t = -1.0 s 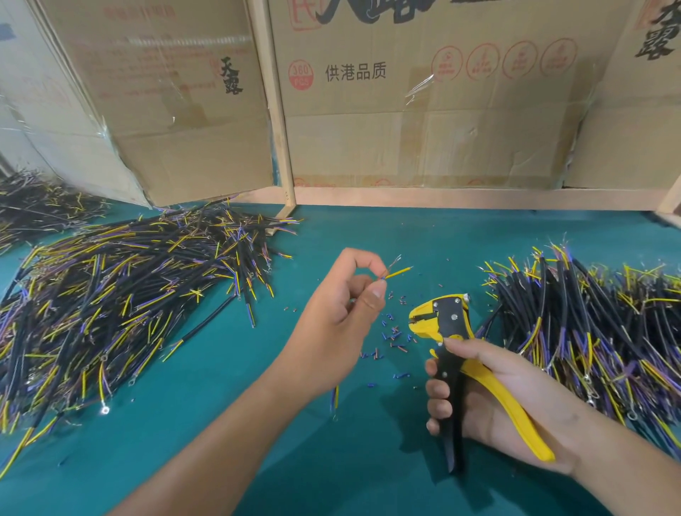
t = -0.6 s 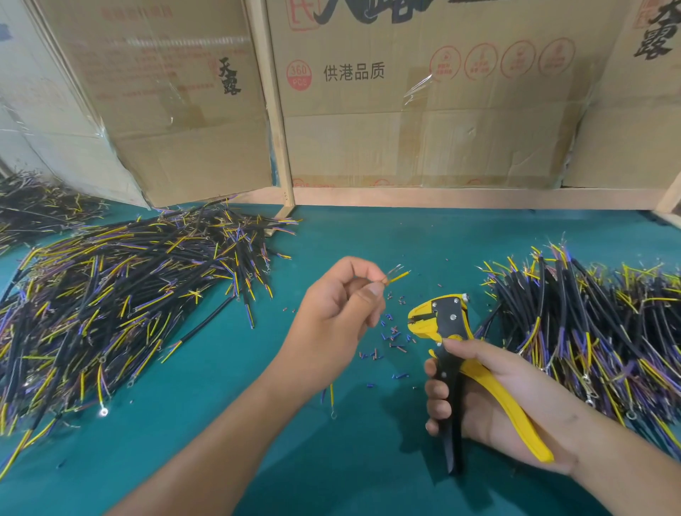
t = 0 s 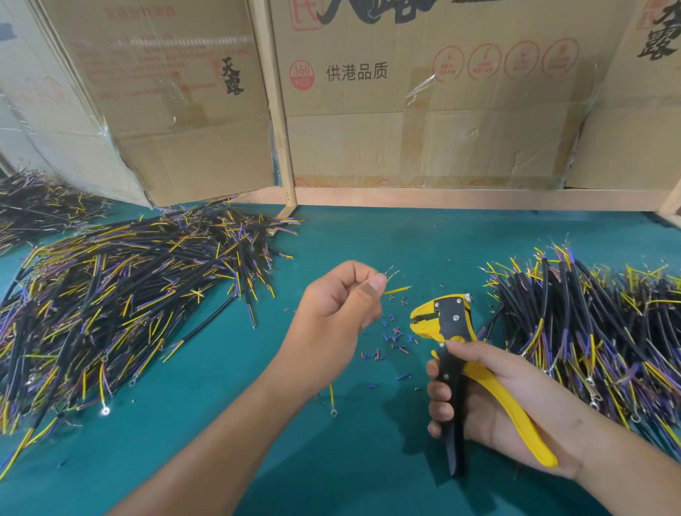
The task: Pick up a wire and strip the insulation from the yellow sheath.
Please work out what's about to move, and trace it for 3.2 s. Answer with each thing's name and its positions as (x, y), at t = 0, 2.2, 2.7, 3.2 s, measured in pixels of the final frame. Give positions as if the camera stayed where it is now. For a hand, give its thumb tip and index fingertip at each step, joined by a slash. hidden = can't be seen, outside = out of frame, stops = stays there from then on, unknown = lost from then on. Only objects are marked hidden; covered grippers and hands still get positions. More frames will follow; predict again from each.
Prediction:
yellow and black wire stripper: (456, 357) hidden hidden (473, 365)
black sheathed wire with yellow lead: (364, 303) (388, 303) stops
left hand: (381, 274)/(378, 299) (395, 296)/(408, 301) (397, 300)/(409, 299) (398, 305)/(413, 303)

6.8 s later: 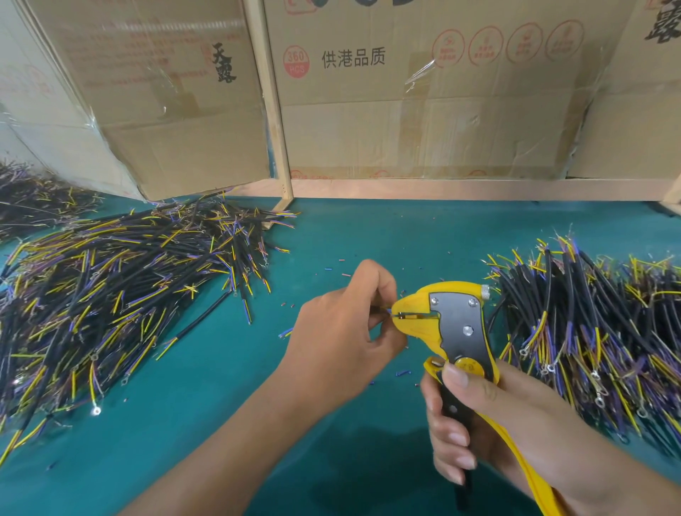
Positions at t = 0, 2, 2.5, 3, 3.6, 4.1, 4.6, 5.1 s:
yellow and black wire stripper: (468, 373) hidden hidden (483, 368) (523, 311) (495, 328) (474, 339) (466, 343)
black sheathed wire with yellow lead: (375, 311) (383, 288) (385, 297) (382, 306) (340, 250) hidden hidden hidden
left hand: (398, 324)/(390, 306) (378, 291)/(390, 267) (386, 294)/(405, 270) (390, 298)/(404, 274) (351, 252)/(371, 235) unknown

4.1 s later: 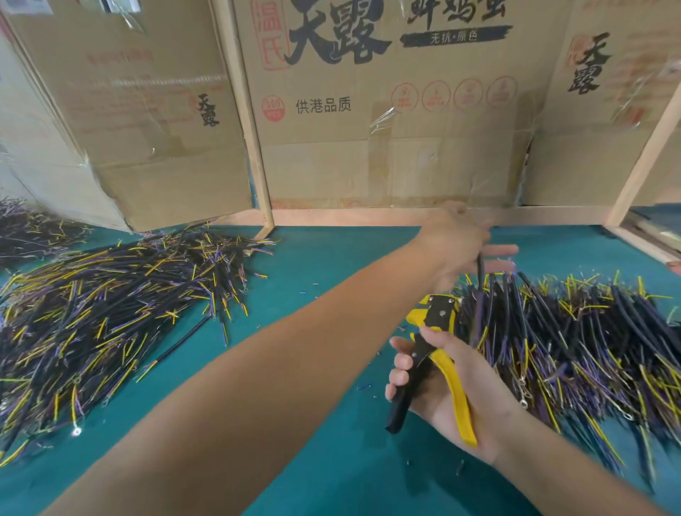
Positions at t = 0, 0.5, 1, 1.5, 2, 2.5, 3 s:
yellow and black wire stripper: (434, 343) (417, 353) (411, 357) stops
black sheathed wire with yellow lead: (183, 338) (183, 338) (172, 349) (268, 292) (298, 295) (305, 320) (305, 309)
right hand: (412, 327)/(396, 342) (396, 344)/(373, 361) (393, 348)/(367, 365) stops

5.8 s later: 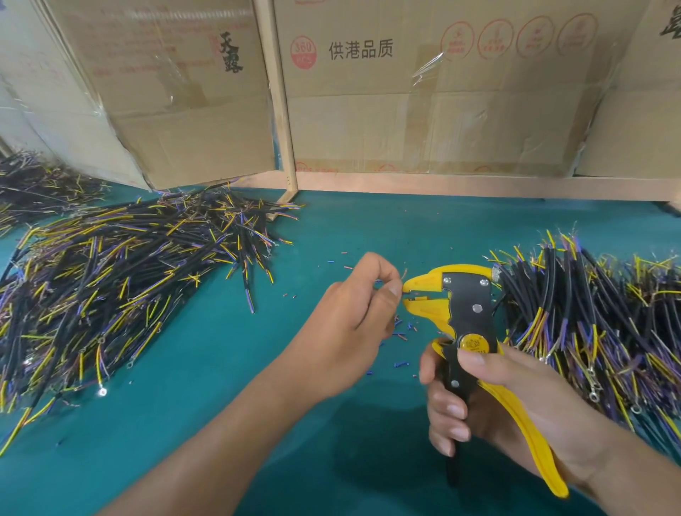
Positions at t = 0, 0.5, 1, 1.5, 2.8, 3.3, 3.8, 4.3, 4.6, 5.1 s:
yellow and black wire stripper: (472, 349) (482, 341) (540, 306) (482, 331) (475, 344) (478, 344) hidden hidden hidden hidden
black sheathed wire with yellow lead: (383, 298) (389, 294) (319, 251) (355, 267) (381, 299) (393, 292) hidden hidden hidden hidden
left hand: (397, 281)/(395, 300) (398, 283)/(397, 301) (328, 243)/(329, 252) (363, 270)/(372, 263) (401, 295)/(407, 277) (397, 293)/(421, 269) unknown
right hand: (450, 355)/(419, 369) (457, 341)/(447, 383) (517, 297)/(506, 341) (455, 326)/(411, 343) (455, 348)/(406, 368) (458, 347)/(410, 372) unknown

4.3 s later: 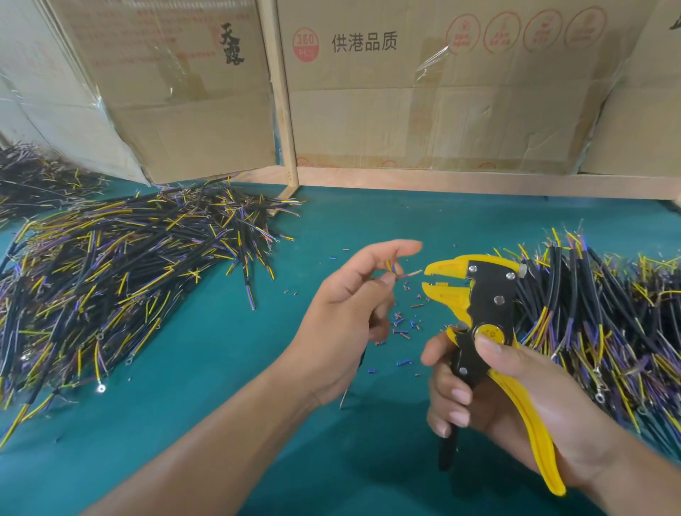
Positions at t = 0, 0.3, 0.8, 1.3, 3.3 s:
yellow and black wire stripper: hidden hidden hidden (512, 318) (481, 355)
black sheathed wire with yellow lead: hidden hidden hidden (420, 350) (395, 302)

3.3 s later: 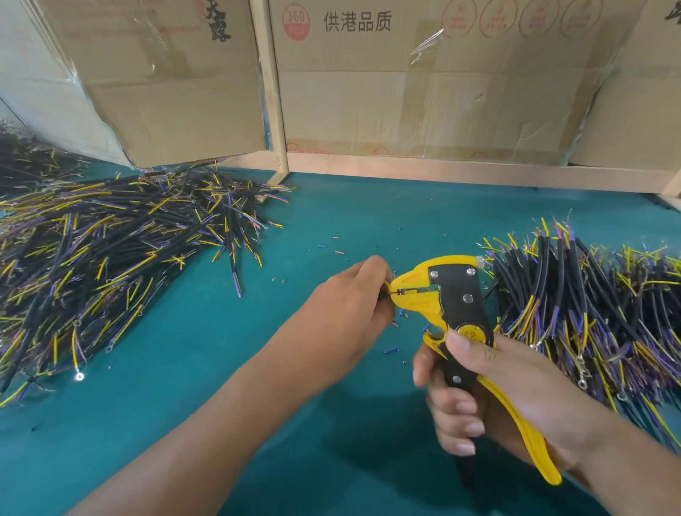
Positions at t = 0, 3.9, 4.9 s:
black sheathed wire with yellow lead: (384, 289) hidden (365, 287)

